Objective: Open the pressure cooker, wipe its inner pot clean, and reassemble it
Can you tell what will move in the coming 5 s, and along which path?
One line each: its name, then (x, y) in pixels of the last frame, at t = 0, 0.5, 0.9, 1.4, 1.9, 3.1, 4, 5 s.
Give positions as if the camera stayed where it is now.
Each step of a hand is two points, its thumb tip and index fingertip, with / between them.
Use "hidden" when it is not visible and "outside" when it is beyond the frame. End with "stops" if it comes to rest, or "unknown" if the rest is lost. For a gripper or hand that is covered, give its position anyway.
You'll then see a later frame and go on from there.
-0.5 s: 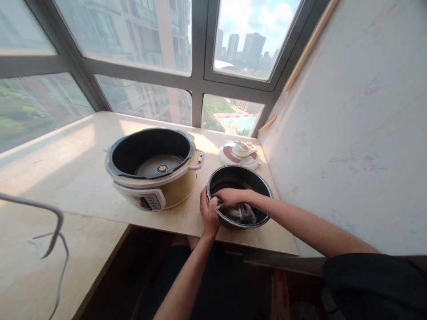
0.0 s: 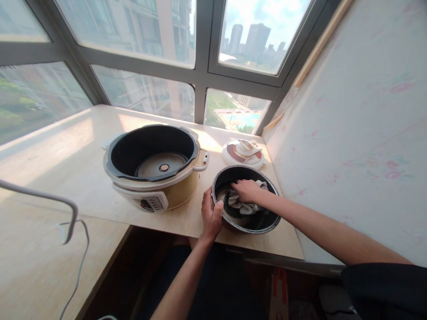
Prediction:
white and grey cloth: (246, 201) (246, 206) (246, 210) (244, 214) (238, 200) (297, 251) (205, 223) (209, 191)
left hand: (219, 201)/(217, 186) (219, 201)/(216, 187) (218, 200)/(215, 186) (218, 200)/(216, 186) (218, 200)/(217, 185) (204, 215)/(208, 199) (210, 227)/(193, 207) (212, 197)/(207, 186)
right hand: (240, 195)/(234, 189) (231, 201)/(226, 188) (237, 216)/(225, 197) (231, 218)/(223, 210) (228, 192)/(227, 180) (310, 233)/(329, 222) (238, 244)/(234, 208) (279, 207)/(269, 185)

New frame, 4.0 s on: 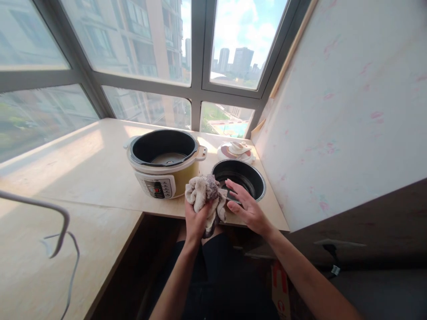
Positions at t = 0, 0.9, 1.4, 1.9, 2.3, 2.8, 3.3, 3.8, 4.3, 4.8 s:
black and copper inner pot: (239, 185) (244, 186) (245, 188) (247, 188) (246, 187) (245, 188) (244, 187) (244, 187) (246, 186) (247, 184)
white and grey cloth: (206, 197) (208, 181) (209, 181) (211, 193) (208, 185) (207, 182) (207, 186) (207, 185) (210, 185) (210, 180)
left hand: (211, 198)/(196, 188) (211, 184)/(206, 177) (210, 183)/(206, 177) (215, 197)/(203, 190) (212, 189)/(203, 182) (210, 186)/(204, 178) (210, 192)/(202, 183) (211, 190)/(202, 181) (212, 188)/(205, 179) (213, 183)/(206, 176)
right hand: (231, 201)/(227, 181) (265, 188)/(256, 173) (258, 174)/(257, 165) (261, 193)/(264, 181) (265, 195)/(261, 178) (261, 181)/(254, 166) (264, 180)/(265, 175) (265, 192)/(258, 176) (256, 174)/(253, 169) (262, 190)/(263, 177)

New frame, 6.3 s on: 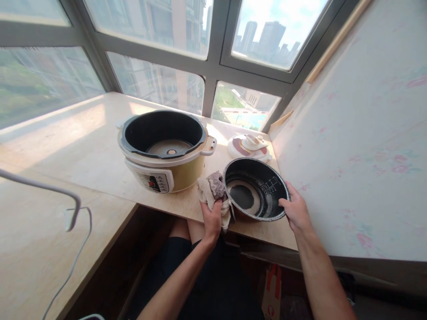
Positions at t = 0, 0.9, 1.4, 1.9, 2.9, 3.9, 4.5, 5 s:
right hand: (277, 200)/(280, 179) (274, 180)/(261, 164) (283, 176)/(285, 170) unknown

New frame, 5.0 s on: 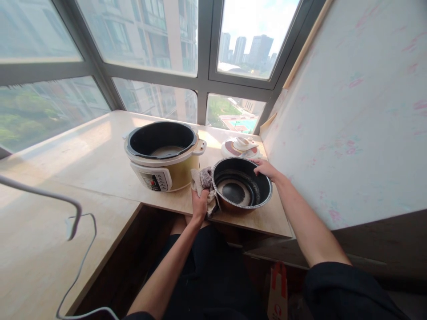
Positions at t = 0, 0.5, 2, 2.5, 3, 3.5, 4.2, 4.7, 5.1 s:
black and copper inner pot: (242, 186) hidden (243, 189) (249, 188) (263, 187) (262, 186) (257, 187) (264, 185) (264, 185)
white and grey cloth: (203, 185) (203, 186) (204, 189) (210, 186) (225, 186) (223, 186) (209, 192) (209, 201) (229, 197)
left hand: (206, 189)/(202, 181) (205, 190)/(201, 185) (207, 192)/(201, 186) (215, 192)/(207, 185) (229, 190)/(221, 181) (225, 190)/(219, 182) (208, 192)/(203, 186) (203, 203)/(197, 191) (240, 218)/(227, 198)

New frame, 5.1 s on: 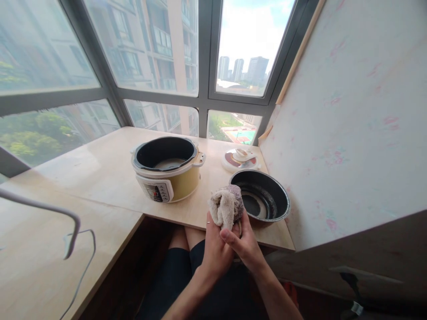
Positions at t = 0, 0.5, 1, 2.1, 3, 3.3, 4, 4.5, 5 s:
black and copper inner pot: (259, 196) (259, 196) (258, 195) (243, 186) (238, 187) (238, 185) (243, 188) (227, 158) (170, 102)
white and grey cloth: (226, 207) (259, 220) (300, 238) (269, 202) (271, 186) (284, 184) (295, 200) (265, 200) (266, 205)
left hand: (237, 228)/(225, 207) (248, 249)/(248, 215) (271, 226)/(271, 219) (219, 179)/(215, 190) (217, 182)/(212, 192) (212, 176)/(208, 189) (209, 181)/(208, 199) (171, 143)/(180, 168) (92, 74)/(120, 114)
right hand: (221, 232)/(232, 197) (262, 219)/(263, 206) (303, 232)/(309, 222) (259, 218)/(280, 196) (260, 194)/(284, 175) (279, 182)/(292, 173) (284, 198)/(305, 187) (263, 199)/(269, 189) (263, 204)/(268, 194)

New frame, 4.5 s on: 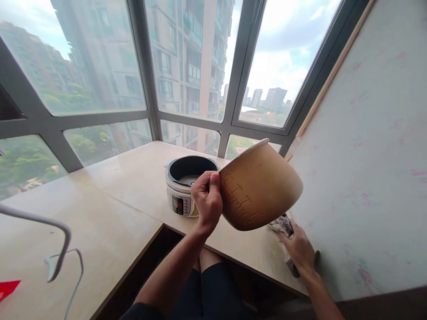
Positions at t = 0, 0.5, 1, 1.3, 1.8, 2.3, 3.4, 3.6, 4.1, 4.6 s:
black and copper inner pot: (259, 187) (218, 137) (177, 124) (180, 134) (185, 142) (188, 146) (191, 165) (193, 169) stops
left hand: (218, 170)/(218, 189) (180, 124)/(184, 145) (171, 131)/(173, 136) (174, 143)/(175, 148) (172, 142)/(173, 130) (155, 130)/(163, 131) (173, 157)/(172, 150) (180, 165)/(174, 155) (183, 174)/(180, 162) (177, 172)/(176, 163)
right hand: (282, 230)/(289, 220) (281, 235)/(287, 226) (260, 179)/(269, 173) (231, 125)/(229, 128) (216, 144)/(214, 137) (212, 150)/(212, 138) (214, 169)/(214, 163) (214, 174)/(214, 168) (216, 178)/(220, 172) (212, 171)/(216, 168)

